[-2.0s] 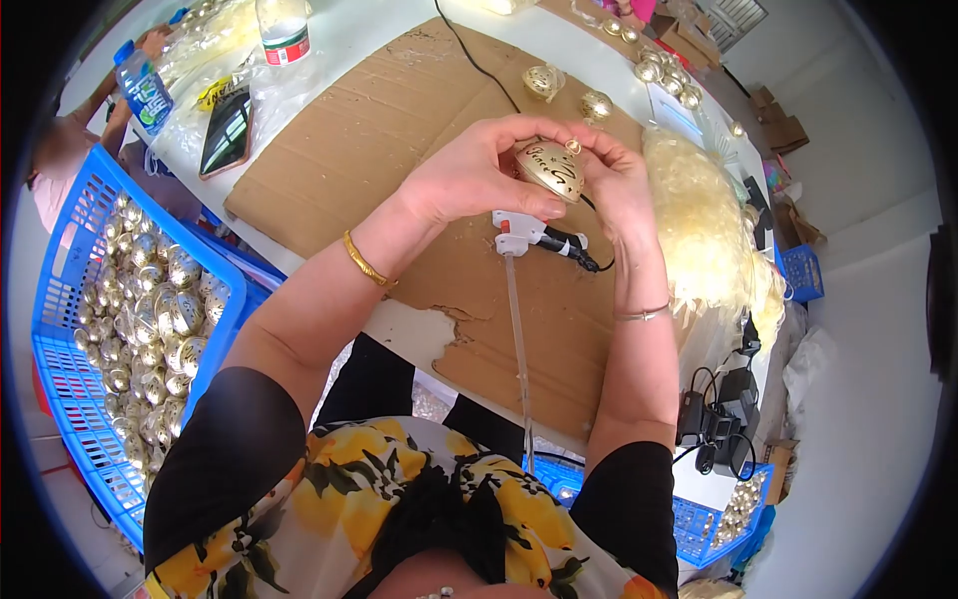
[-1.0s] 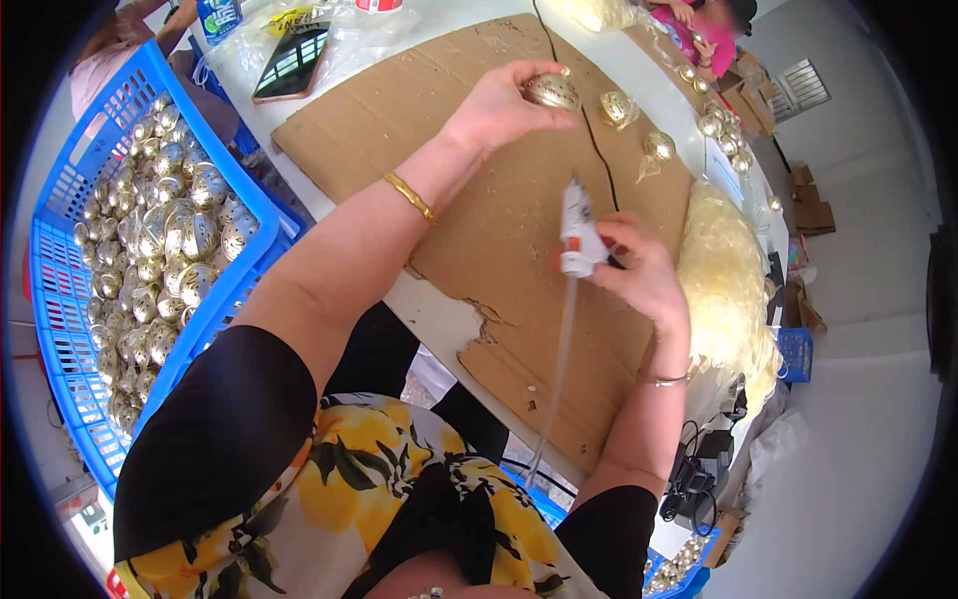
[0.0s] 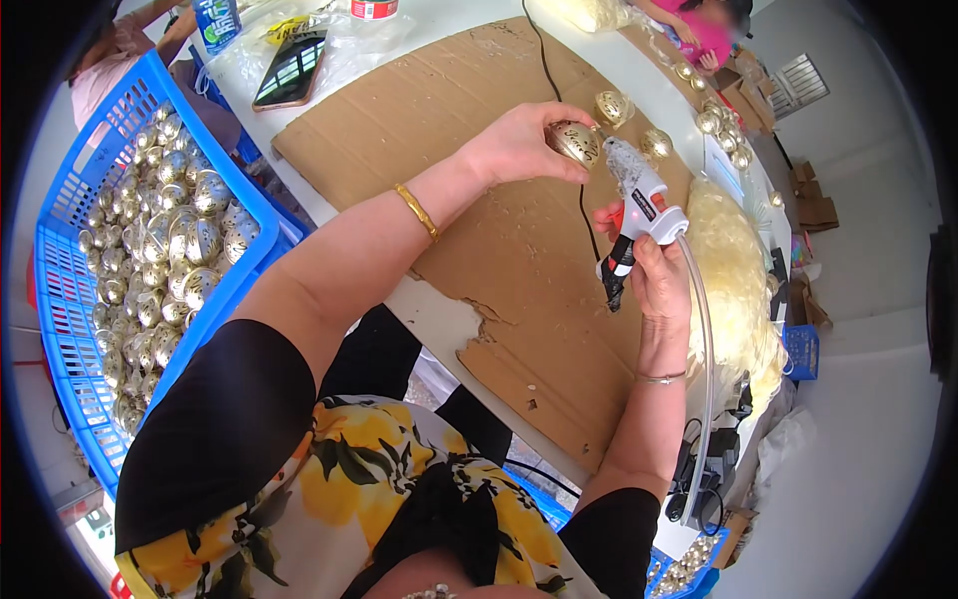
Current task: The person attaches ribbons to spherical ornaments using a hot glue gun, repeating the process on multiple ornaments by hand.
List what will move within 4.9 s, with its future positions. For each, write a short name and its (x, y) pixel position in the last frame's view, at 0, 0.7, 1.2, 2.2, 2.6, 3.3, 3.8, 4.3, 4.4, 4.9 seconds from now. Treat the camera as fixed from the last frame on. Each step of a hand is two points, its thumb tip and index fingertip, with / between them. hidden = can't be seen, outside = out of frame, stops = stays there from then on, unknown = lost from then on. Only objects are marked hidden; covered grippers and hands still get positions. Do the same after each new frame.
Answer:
gold openwork ball ornament: (573, 144) (572, 141) (572, 137) (571, 137) (572, 144) (522, 82) (539, 96) stops
white hot glue gun: (642, 198) (641, 197) (645, 196) (648, 198) (642, 199) (551, 240) stops
left hand: (584, 179)/(588, 129) (584, 176)/(590, 126) (584, 173)/(585, 122) (581, 172)/(589, 122) (584, 178)/(592, 128) (549, 98)/(520, 66) (551, 111)/(537, 77) (556, 118)/(539, 82) (558, 119)/(540, 83) (550, 115)/(538, 84)
right hand: (644, 239)/(623, 200) (637, 237)/(620, 207) (638, 234)/(625, 206) (638, 232)/(629, 212) (636, 237)/(627, 214) (581, 268)/(580, 228) (770, 338)/(758, 334) (711, 348)/(723, 344) (713, 344)/(724, 340) (699, 416)/(704, 411)

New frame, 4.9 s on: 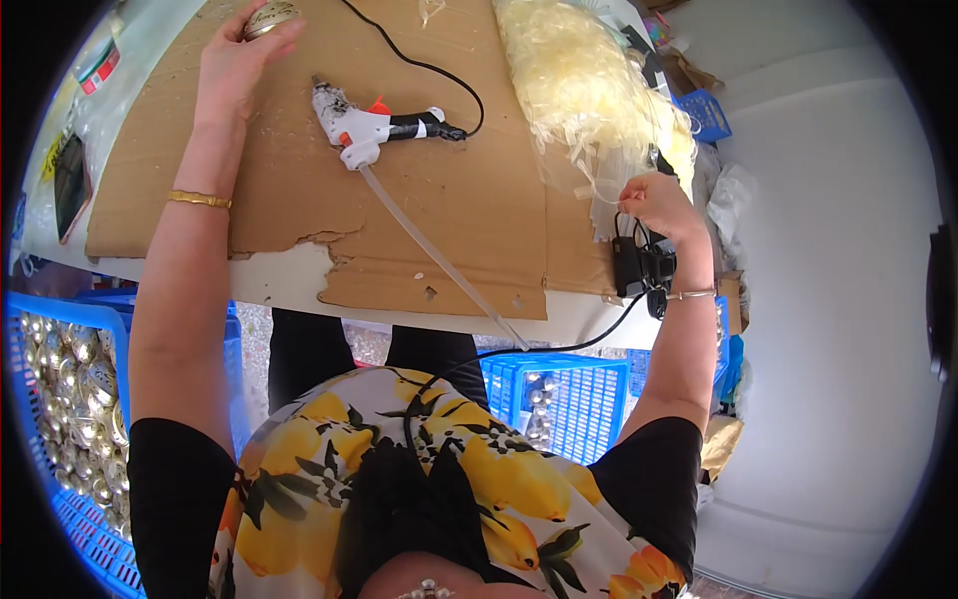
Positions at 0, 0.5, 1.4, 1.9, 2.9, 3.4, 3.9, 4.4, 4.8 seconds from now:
gold openwork ball ornament: (271, 19) (270, 19) (303, 10) (307, 17) (350, 39) (352, 40) (346, 41) (339, 35) (328, 21)
sheer cream ribbon bow: (602, 190) (592, 180) (537, 89) (361, 22) (368, 15) (373, 17) (368, 17) (366, 11) outside
left hand: (285, 24)/(266, 8) (282, 23)/(265, 6) (333, 26)/outside (339, 31)/outside (375, 68)/(368, 9) (371, 75)/(366, 13) (363, 70)/(356, 12) (359, 61)/(356, 3) (350, 43)/outside
right hand: (625, 208)/(627, 201) (606, 173)/(595, 161) (553, 69)/(556, 56) (394, 3)/outside (385, 18)/(390, 10) (388, 16)/(396, 14) (394, 21)/(405, 3) (406, 14)/(408, 2) (393, 33)/outside

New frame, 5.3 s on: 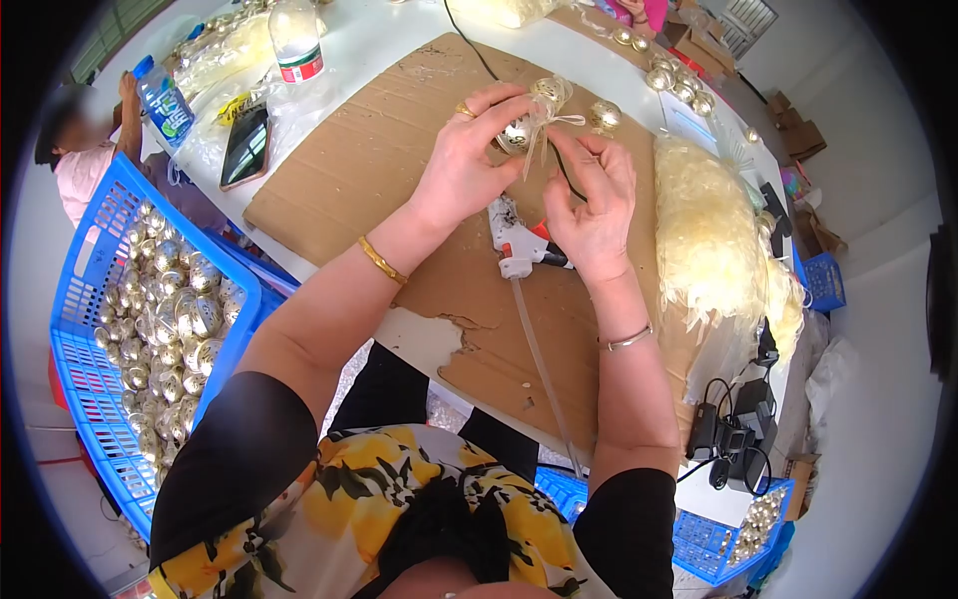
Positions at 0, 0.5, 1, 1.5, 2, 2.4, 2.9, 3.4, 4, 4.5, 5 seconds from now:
gold openwork ball ornament: (513, 133) (514, 139) (504, 136) (477, 112) (552, 158) (758, 144) (808, 552) (543, 565) hidden hidden hidden
sheer cream ribbon bow: (540, 118) (537, 122) (512, 111) (487, 88) (653, 93) (812, 144) (816, 571) hidden hidden hidden hidden
left hand: (520, 149)/(537, 107) (535, 166)/(525, 110) (527, 159)/(503, 103) (507, 133)/(462, 85) (542, 174)/(541, 96) (501, 136)/(501, 100) (415, 98)/(418, 103) (409, 81)/(413, 92) (414, 85)/(419, 90) (415, 82)/(416, 90) (452, 116)/(450, 117)
right hand: (566, 175)/(557, 135) (558, 178)/(549, 135) (591, 150)/(584, 137) (776, 169)/(764, 188) (545, 171)/(555, 148) (780, 164)/(758, 119) (805, 576)/(821, 540) (550, 566)/(545, 566) (589, 573)/(581, 573) (671, 587)/(667, 586) (830, 498)/(831, 494)

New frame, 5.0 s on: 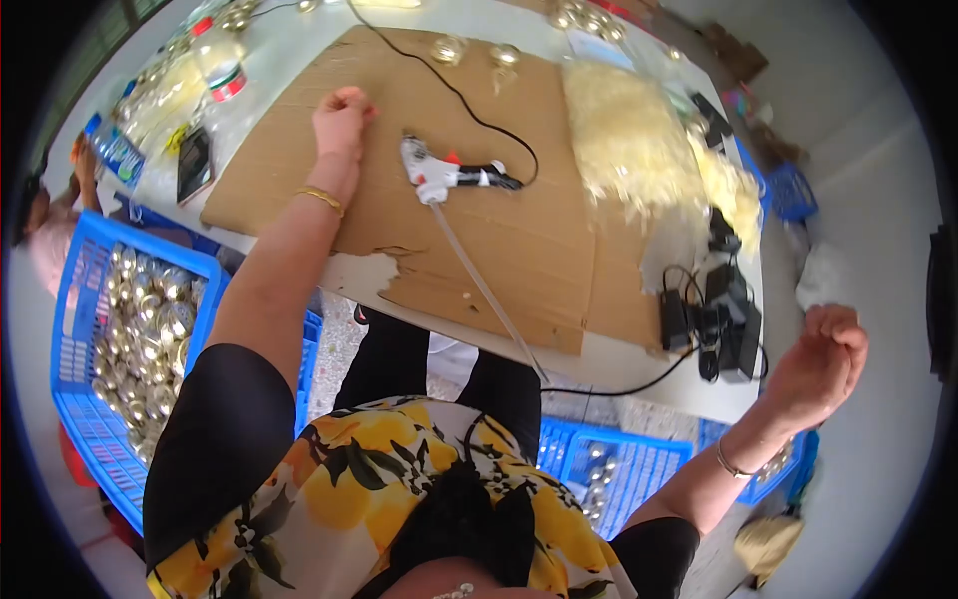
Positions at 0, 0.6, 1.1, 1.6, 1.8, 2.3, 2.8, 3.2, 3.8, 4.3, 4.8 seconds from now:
gold openwork ball ornament: (506, 55) (506, 55) (500, 23) (477, 53) (465, 70) (435, 74) (431, 82) (432, 93) stops
left hand: (359, 88)/(358, 90) (360, 89)/(362, 92) (344, 97)/(336, 82) (384, 53)/(382, 31) (448, 68)/(444, 29) (449, 98)/(434, 62) (453, 101)/(434, 55) (461, 114)/(444, 68) (462, 108)/(444, 76) (439, 81)/(440, 67) (457, 98)/(447, 77)
right hand: (832, 343)/(832, 336) (499, 44)/(519, 23) (501, 18)/(505, 18) (507, 43)/(484, 41) (493, 56)/(473, 53) (486, 52)/(466, 58) (467, 81)/(457, 72) (496, 63)/(489, 59) (525, 64)/(523, 59) (487, 57)/(478, 48) (485, 54)/(477, 44)

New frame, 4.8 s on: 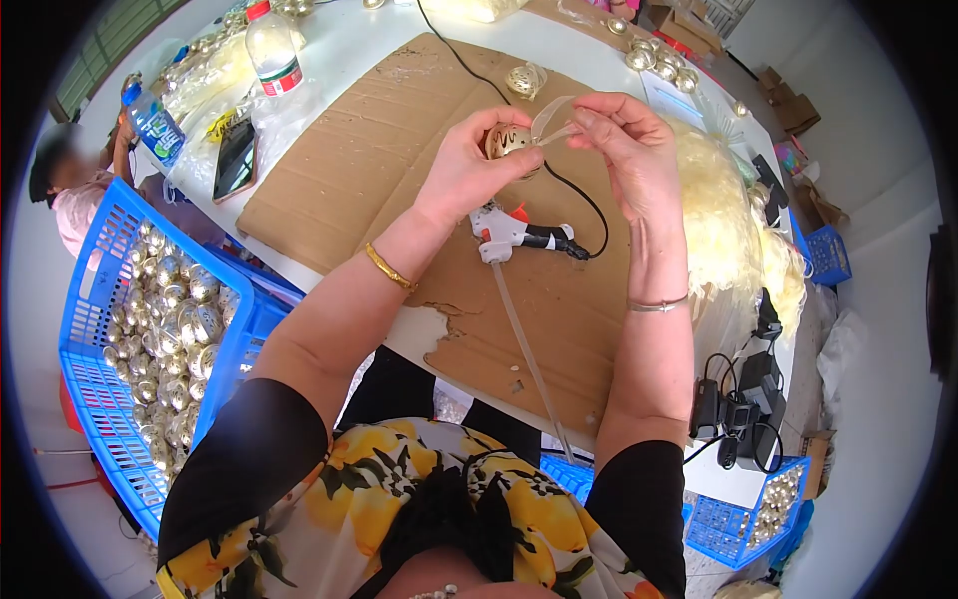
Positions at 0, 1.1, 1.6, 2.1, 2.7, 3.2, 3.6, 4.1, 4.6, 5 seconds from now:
gold openwork ball ornament: (510, 147) (509, 140) (517, 152) (530, 166) (526, 180) (533, 187) (534, 191) (532, 192) (541, 193) (547, 195)
left hand: (541, 156)/(531, 126) (533, 153)/(535, 124) (546, 180)/(534, 129) (545, 182)/(557, 143) (546, 197)/(554, 164) (553, 193)/(557, 165) (546, 181)/(559, 166) (551, 181)/(562, 171) (552, 201)/(563, 165) (554, 209)/(567, 171)
right hand: (582, 114)/(573, 99) (613, 99)/(598, 88) (597, 111)/(589, 92) (605, 114)/(594, 94) (593, 117)/(585, 98) (616, 132)/(610, 117) (637, 158)/(625, 131) (619, 145)/(607, 122) (627, 141)/(617, 121) (563, 159)/(552, 149)

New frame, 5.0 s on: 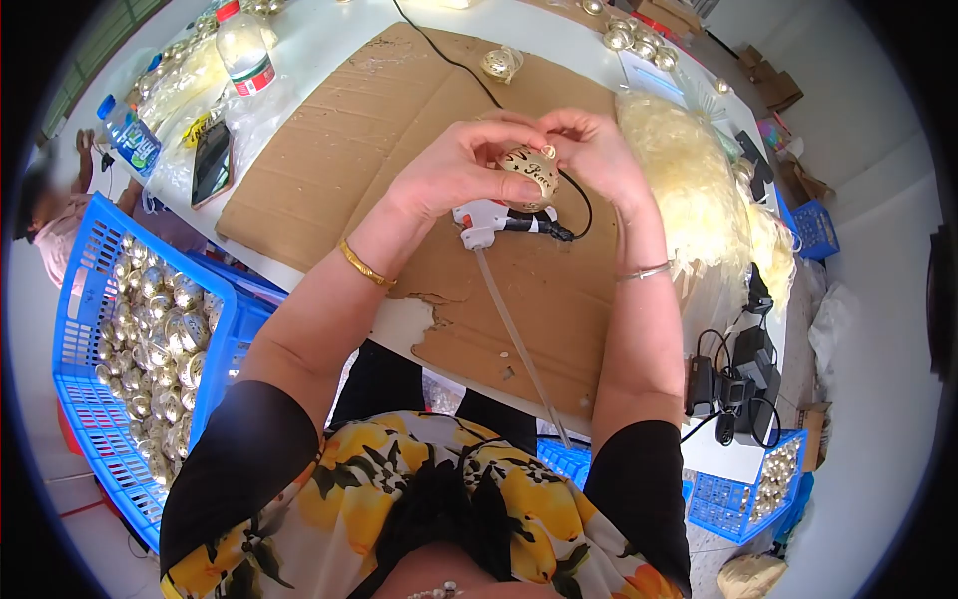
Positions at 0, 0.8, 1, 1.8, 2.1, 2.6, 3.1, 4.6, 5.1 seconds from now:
white hot glue gun: (482, 220) (482, 220) (478, 209) (570, 118) (546, 129) (537, 134) (535, 134) (538, 133) (544, 130)
gold openwork ball ornament: (527, 177) (432, 91) (430, 92) (462, 114) stops
left hand: (534, 191)/(546, 151) (419, 73)/(423, 72) (420, 77)/(422, 70) (481, 134)/(473, 92) stops
right hand: (542, 140)/(530, 130) (513, 234)/(490, 184) (507, 229)/(486, 190) (571, 155)/(545, 118) (550, 159)/(530, 128) (537, 169)/(516, 144) (533, 171)/(517, 148) (541, 168)/(526, 150) (550, 164)/(532, 148)

